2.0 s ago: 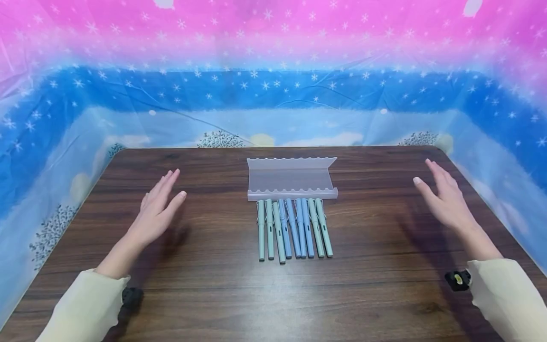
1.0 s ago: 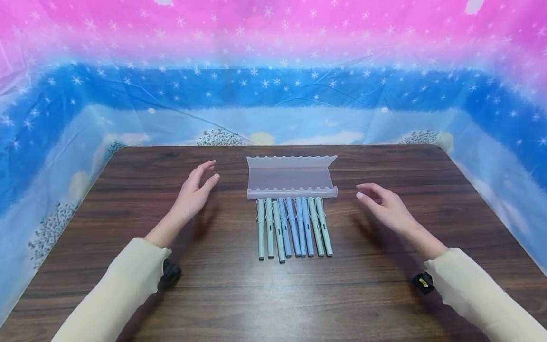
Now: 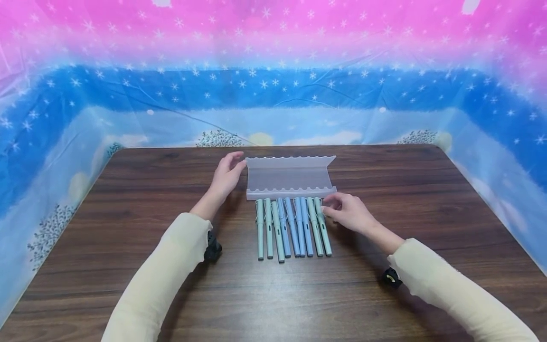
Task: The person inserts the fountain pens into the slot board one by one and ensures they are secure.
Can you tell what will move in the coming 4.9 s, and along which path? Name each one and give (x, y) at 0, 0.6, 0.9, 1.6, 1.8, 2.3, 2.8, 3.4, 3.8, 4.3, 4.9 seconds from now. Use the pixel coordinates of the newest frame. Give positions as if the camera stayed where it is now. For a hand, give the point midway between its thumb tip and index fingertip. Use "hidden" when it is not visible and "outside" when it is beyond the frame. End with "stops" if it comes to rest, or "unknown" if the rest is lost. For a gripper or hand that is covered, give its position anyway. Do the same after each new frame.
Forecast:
light green fountain pen: (323, 226) (323, 227) (330, 228) (340, 230) (338, 229) (338, 226) (341, 211) (342, 186) (337, 166) (333, 161) (331, 165)
right hand: (315, 203) (312, 203) (313, 206) (317, 206) (315, 202) (317, 198) (324, 185) (329, 158) (328, 140) (327, 138) (322, 146)

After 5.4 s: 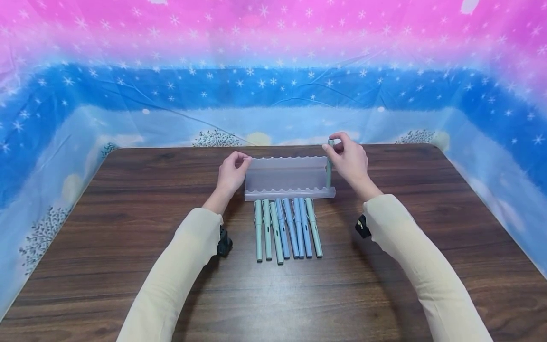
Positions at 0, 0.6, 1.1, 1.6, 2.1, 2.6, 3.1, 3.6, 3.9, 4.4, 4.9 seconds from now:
light green fountain pen: (314, 228) (314, 228) (314, 228) (314, 228) (314, 228) (314, 228) (314, 227) (320, 229) (326, 229) (328, 229) (330, 230)
right hand: (319, 143) (318, 143) (318, 143) (318, 142) (335, 146) (316, 183) (305, 201) (304, 205) stops

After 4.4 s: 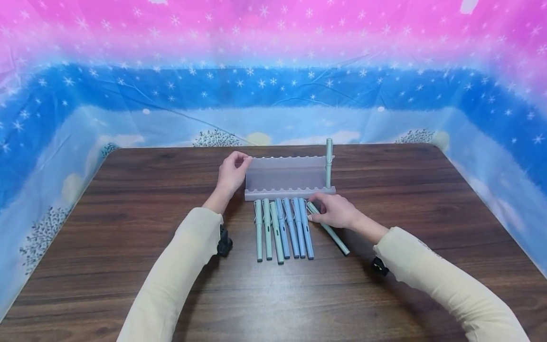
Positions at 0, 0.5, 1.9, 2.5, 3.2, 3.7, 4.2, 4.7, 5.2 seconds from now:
light green fountain pen: (328, 229) (331, 230) (326, 196) (324, 176) (325, 159) (323, 160) (322, 166) stops
right hand: (302, 207) (304, 207) (313, 169) (316, 150) (321, 135) (319, 140) (316, 147) stops

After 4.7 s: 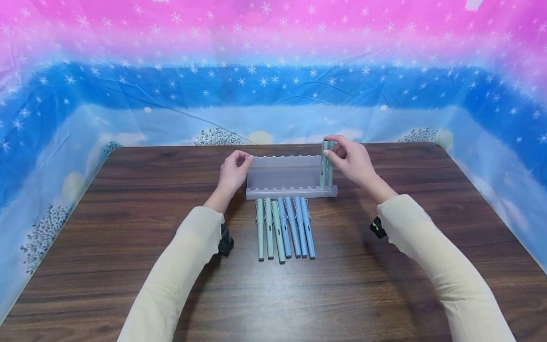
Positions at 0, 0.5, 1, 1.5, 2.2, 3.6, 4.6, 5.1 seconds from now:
light blue fountain pen: (308, 228) (308, 228) (308, 228) (308, 228) (308, 228) (307, 229) (323, 234) (326, 233)
right hand: (317, 147) (315, 145) (314, 145) (315, 145) (315, 144) (295, 202) (299, 210) (297, 211)

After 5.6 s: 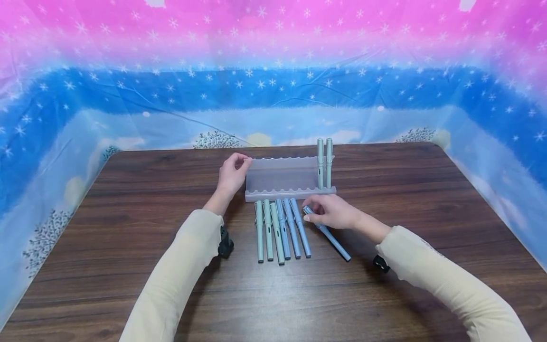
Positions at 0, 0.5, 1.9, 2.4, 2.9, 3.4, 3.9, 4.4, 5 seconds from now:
light blue fountain pen: (328, 234) (327, 231) (321, 213) (316, 190) (317, 169) (316, 165) stops
right hand: (297, 210) (298, 207) (300, 185) (303, 163) (308, 145) (309, 143) (304, 149) stops

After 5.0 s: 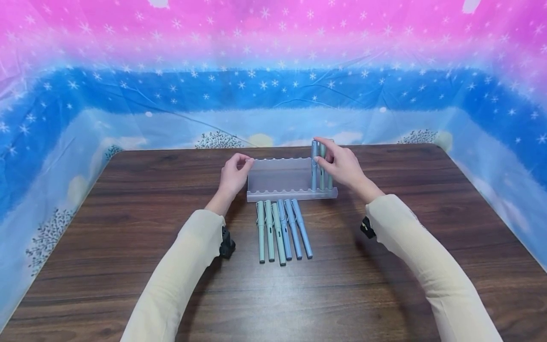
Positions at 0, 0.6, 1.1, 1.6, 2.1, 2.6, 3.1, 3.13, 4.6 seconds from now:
light blue fountain pen: (303, 229) (303, 229) (303, 229) (303, 229) (302, 229) (311, 232) (312, 233) (313, 232) (308, 224)
right hand: (308, 149) (307, 149) (309, 145) (292, 190) (287, 203) (289, 208) (289, 207) (289, 207) (292, 193)

